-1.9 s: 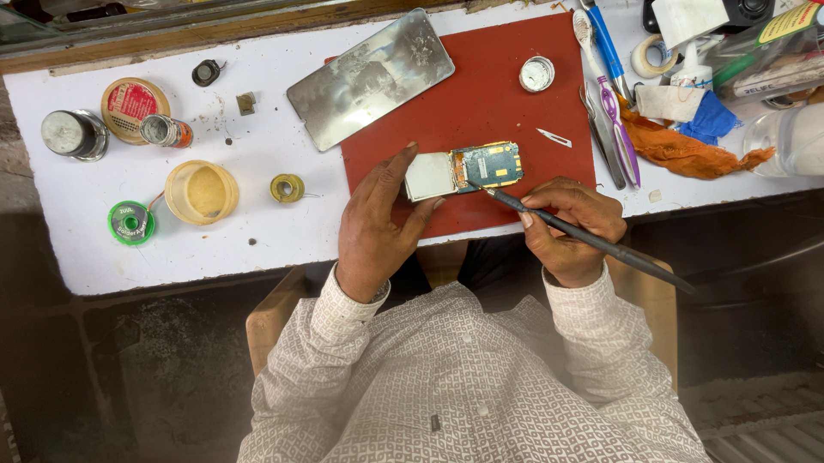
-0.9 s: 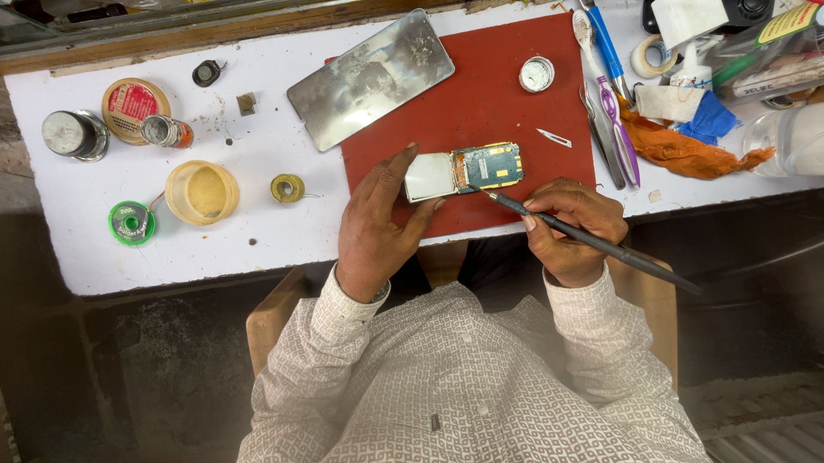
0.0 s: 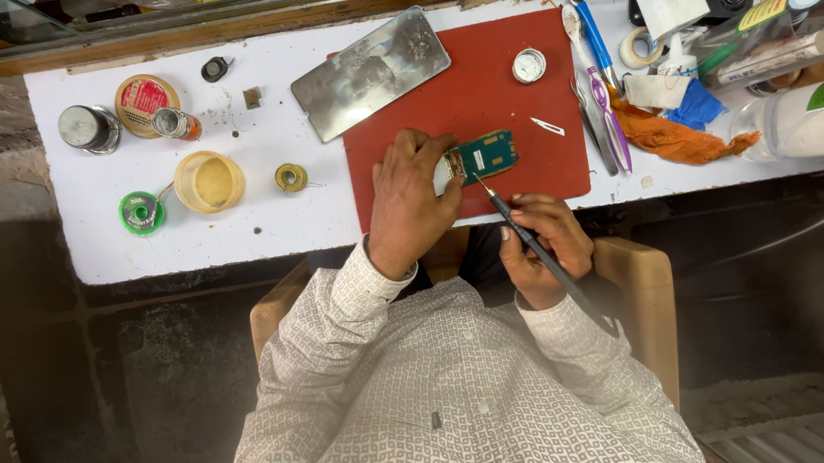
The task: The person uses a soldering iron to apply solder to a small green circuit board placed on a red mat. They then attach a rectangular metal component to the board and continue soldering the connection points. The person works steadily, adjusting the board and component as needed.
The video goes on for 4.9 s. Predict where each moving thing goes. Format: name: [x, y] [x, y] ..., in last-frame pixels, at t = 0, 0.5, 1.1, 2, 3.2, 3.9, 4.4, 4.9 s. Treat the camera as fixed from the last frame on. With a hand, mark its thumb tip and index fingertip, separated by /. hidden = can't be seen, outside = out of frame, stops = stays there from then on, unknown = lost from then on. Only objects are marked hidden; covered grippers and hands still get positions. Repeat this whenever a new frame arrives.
black soldering iron: [541, 253] [521, 259] [517, 255] [518, 255] [516, 256] [517, 255] [514, 252] [511, 246]
right hand: [502, 223]/[516, 213] [489, 224]/[499, 218] [486, 218]/[494, 216] [486, 218]/[495, 214] [485, 219]/[494, 215] [483, 216]/[492, 214] [481, 213]/[491, 211] [477, 207]/[490, 204]

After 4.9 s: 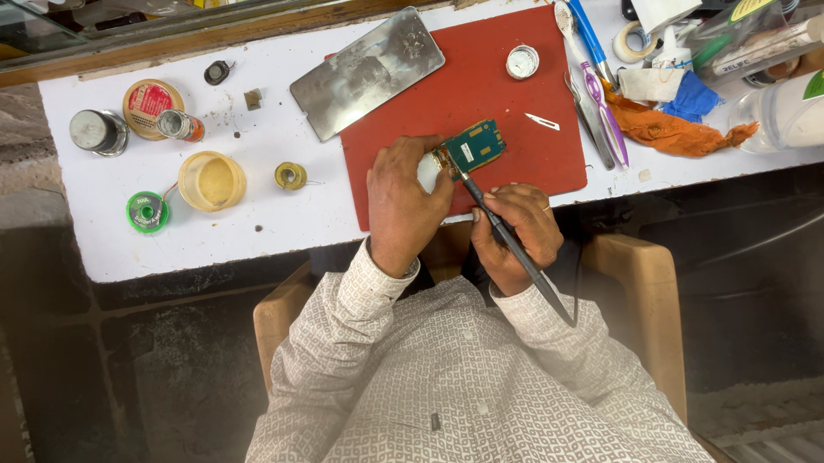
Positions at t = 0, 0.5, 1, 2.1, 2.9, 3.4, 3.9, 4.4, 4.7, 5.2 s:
left hand: [447, 171]/[439, 145] [447, 171]/[439, 145] [439, 158]/[436, 142] [439, 152]/[438, 147] stops

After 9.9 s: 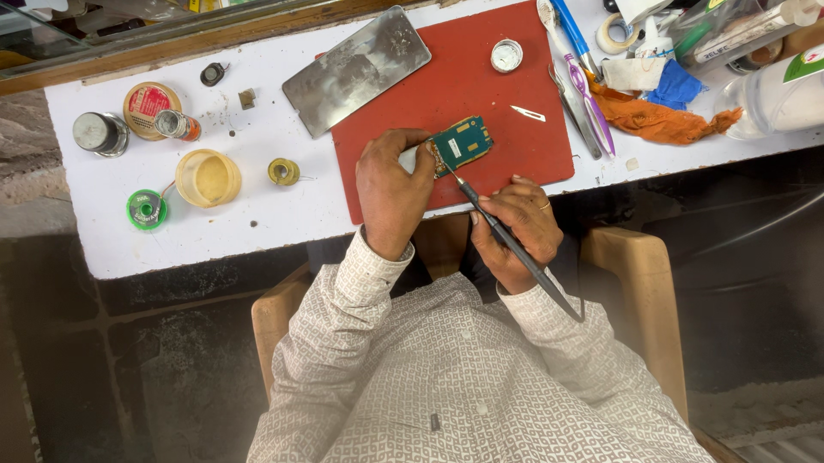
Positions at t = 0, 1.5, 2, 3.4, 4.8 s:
black soldering iron: [512, 243] [509, 244] [508, 243] [552, 227] hidden
green circuit board with attached display: [453, 148] [453, 148] [453, 148] [443, 153] [419, 157]
left hand: [424, 146]/[423, 139] [439, 164]/[428, 140] [439, 163]/[428, 140] [437, 188]/[416, 130] [424, 177]/[417, 128]
right hand: [472, 208]/[481, 201] [477, 211]/[485, 203] [477, 211]/[484, 204] [522, 196]/[535, 186] outside

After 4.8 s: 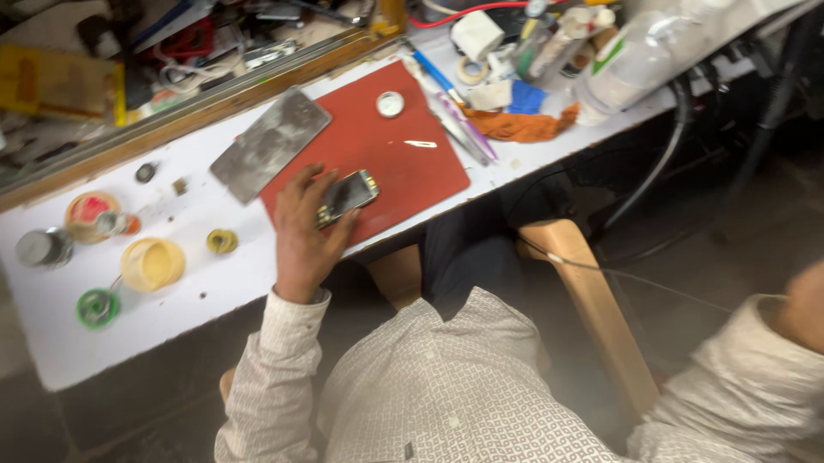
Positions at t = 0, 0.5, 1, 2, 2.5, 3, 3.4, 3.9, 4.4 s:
green circuit board with attached display: [346, 197] [346, 201] [347, 199] [347, 199] [353, 193] [363, 186] [352, 191] [342, 197] [343, 196]
purple and white toothbrush: [461, 121] [461, 121] [461, 121] [461, 121] [461, 121] [461, 121] [461, 121] [461, 121] [442, 78]
left hand: [357, 213]/[337, 172] [357, 219]/[338, 180] [361, 222]/[342, 175] [359, 216]/[342, 175] [368, 205]/[352, 166] [360, 198]/[360, 162] [352, 211]/[338, 185] [339, 224]/[316, 213] [343, 222]/[315, 194]

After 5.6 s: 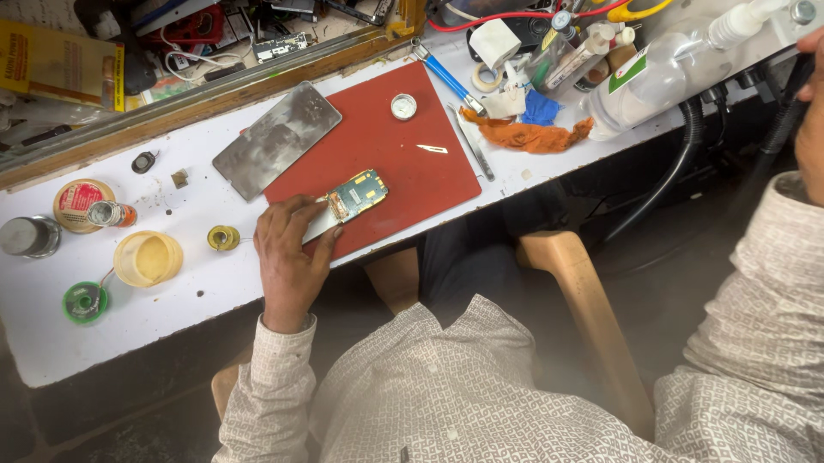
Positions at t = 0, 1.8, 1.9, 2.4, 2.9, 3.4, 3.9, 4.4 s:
purple and white toothbrush: hidden hidden hidden [413, 301] [372, 236] [378, 252] [366, 228] [366, 244]
right hand: [793, 69]/[793, 54] [768, 32]/[773, 4] [762, 60]/[738, 49] [427, 338]/[413, 291] [403, 284]/[381, 242] [404, 291]/[382, 249] [399, 277]/[375, 236] [399, 277]/[374, 238]

